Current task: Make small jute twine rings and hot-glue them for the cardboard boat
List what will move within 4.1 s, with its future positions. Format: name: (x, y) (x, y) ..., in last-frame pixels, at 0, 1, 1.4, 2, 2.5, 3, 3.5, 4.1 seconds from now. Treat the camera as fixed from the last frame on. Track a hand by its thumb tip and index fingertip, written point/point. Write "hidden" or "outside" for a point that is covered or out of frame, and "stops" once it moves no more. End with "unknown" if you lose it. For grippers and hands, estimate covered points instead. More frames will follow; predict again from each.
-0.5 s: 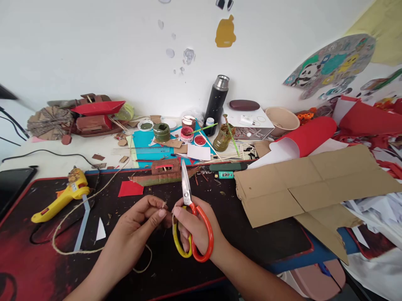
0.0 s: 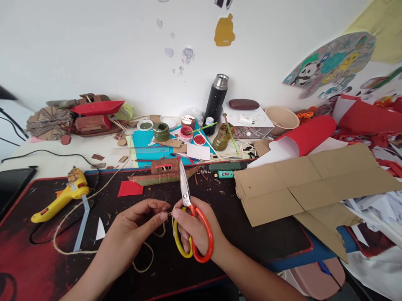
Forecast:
long jute twine: (66, 253) (70, 251) (75, 249) (79, 249) (77, 251) (78, 251) (81, 249) (82, 249)
bunch of short jute twine pieces: (168, 212) (169, 214) (172, 219) (174, 219) (170, 216) stops
left hand: (172, 213)/(169, 212) (174, 212)/(167, 216) (175, 217)/(169, 217) (180, 219)/(174, 218) (173, 213)/(164, 216) (172, 211)/(163, 214) (172, 215)/(172, 205) (170, 212)/(166, 217)
right hand: (168, 208)/(174, 214) (168, 212)/(172, 218) (172, 215)/(175, 221) (176, 215)/(175, 220) (172, 216)/(172, 219) (169, 219)/(171, 224) (171, 218)/(175, 224) (172, 216)/(172, 222)

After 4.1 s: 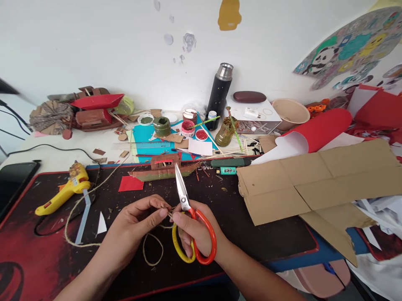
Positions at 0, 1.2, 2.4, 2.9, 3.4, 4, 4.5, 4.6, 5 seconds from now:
scissors with red and yellow handles: (188, 213) (171, 247) (155, 240) (155, 237) (156, 237) (154, 243) (154, 243) (157, 238) (157, 238)
long jute twine: (78, 245) hidden (125, 231) (129, 228) stops
bunch of short jute twine pieces: (169, 212) hidden (123, 213) (124, 216) (124, 214) (119, 211) stops
right hand: (170, 213)/(172, 219) (180, 248)/(144, 273) (151, 233)/(133, 268) (151, 231)/(136, 264) (149, 233)/(138, 264) (156, 236)/(133, 272) (161, 235)/(130, 270) (155, 233)/(137, 265) (144, 240)/(145, 266)

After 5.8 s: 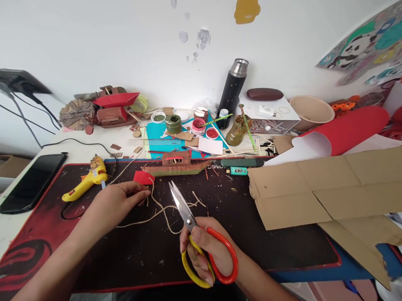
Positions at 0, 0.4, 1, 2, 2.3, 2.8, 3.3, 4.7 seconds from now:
scissors with red and yellow handles: (194, 231) (189, 244) (190, 233) (221, 218) (221, 218) (201, 215) (191, 211) (187, 220)
long jute twine: (144, 221) (148, 221) (146, 220) (150, 219) (148, 222) (154, 276) (143, 277) (144, 273)
bunch of short jute twine pieces: (148, 196) (149, 197) hidden (153, 191) (149, 195) (157, 214) (169, 221) (168, 219)
right hand: (191, 225)/(182, 249) (179, 247)/(174, 267) (180, 233)/(172, 252) (215, 210)/(205, 226) (215, 211)/(204, 226) (190, 206)/(181, 216) (171, 208)/(176, 214) (164, 234)/(170, 235)

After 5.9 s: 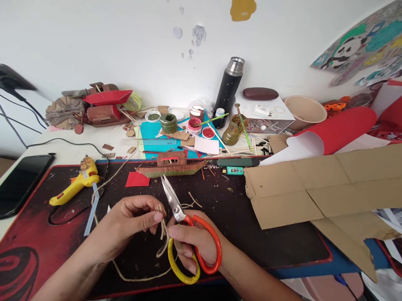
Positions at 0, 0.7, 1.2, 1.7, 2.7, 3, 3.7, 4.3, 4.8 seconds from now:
scissors with red and yellow handles: (183, 222) (172, 248) (160, 231) (158, 228) (158, 233) (158, 234) (195, 226) (202, 227) (199, 225)
long jute twine: (137, 280) (112, 289) (114, 285) (117, 280) (119, 277) (120, 280) (120, 280) (132, 277) (133, 276)
bunch of short jute twine pieces: (162, 223) (118, 182) (130, 197) (133, 202) (131, 203) (126, 200) (152, 211) (168, 204) (166, 202)
left hand: (168, 216)/(161, 216) (128, 182)/(111, 178) (128, 192)/(126, 199) (125, 201)/(131, 204) (123, 200)/(132, 203) (121, 197)/(125, 202) (159, 202)/(153, 211) (174, 197)/(168, 205) (174, 200)/(168, 206)
right hand: (166, 229)/(170, 235) (192, 253)/(143, 276) (160, 222)/(134, 261) (157, 219)/(136, 254) (150, 231)/(142, 260) (145, 232)/(144, 262) (187, 218)/(182, 242) (196, 219)/(187, 242) (192, 218)/(183, 241)

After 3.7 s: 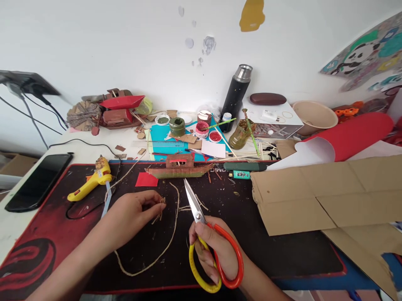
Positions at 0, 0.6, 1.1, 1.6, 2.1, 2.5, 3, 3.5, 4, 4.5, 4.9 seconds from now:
scissors with red and yellow handles: (202, 227) (209, 229) (206, 226) (194, 214) (188, 215) (185, 225) stops
long jute twine: (133, 274) (143, 272) (145, 271) (136, 274) (125, 279) (129, 279) (135, 276) (138, 273) stops
bunch of short jute twine pieces: (160, 211) (175, 205) (174, 203) (165, 220) (166, 224) (167, 216) (169, 219) stops
left hand: (167, 202)/(161, 211) (181, 198)/(175, 205) (182, 201)/(175, 207) (173, 216)/(168, 219) (172, 219)/(167, 224) (172, 211)/(168, 218) (172, 211)/(168, 218) (176, 215)/(172, 219) (176, 213)/(170, 220) (178, 214)/(172, 221) (178, 215)/(170, 218)
right hand: (195, 219)/(189, 243) (203, 221)/(193, 243) (200, 220)/(190, 242) (180, 207)/(176, 217) (169, 214)/(174, 221) (156, 240)/(171, 236) (161, 238)/(173, 237) (162, 238)/(170, 237) (162, 238)/(168, 238) (162, 238)/(170, 238) (163, 237)/(173, 236)

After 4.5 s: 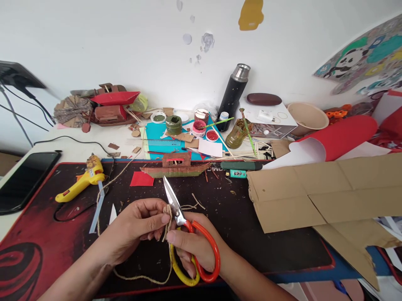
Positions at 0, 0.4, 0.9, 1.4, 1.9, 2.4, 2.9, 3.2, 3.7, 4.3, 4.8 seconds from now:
scissors with red and yellow handles: (183, 225) (183, 225) (192, 214) (191, 214) (191, 215) (191, 215) (190, 216) (190, 216) (189, 217) (188, 221) (169, 250)
long jute twine: (136, 278) (135, 278) (132, 282) (133, 280) (133, 280) (135, 279) (132, 282) (132, 282) (132, 282) (119, 279) (121, 262)
bunch of short jute twine pieces: (166, 222) (165, 220) (167, 223) (171, 225) (174, 227) (174, 227) (171, 229) (171, 229) (170, 229) (145, 199) (125, 183)
left hand: (175, 215)/(169, 221) (176, 215)/(167, 218) (178, 222)/(170, 223) (177, 222)/(171, 227) (178, 222)/(171, 231) (179, 223)/(172, 232) (177, 226)/(169, 234) (177, 227)/(169, 235) (173, 227)/(168, 240) (149, 200)/(139, 198) (135, 183)/(116, 180)
right hand: (159, 239)/(167, 238) (160, 238)/(170, 236) (174, 213)/(174, 218) (168, 215)/(176, 217) (173, 214)/(175, 218) (174, 215)/(176, 218) (171, 218)/(173, 221) (170, 218)/(174, 221) (169, 220)/(172, 221) (183, 215)/(167, 230) (186, 241)/(142, 274)

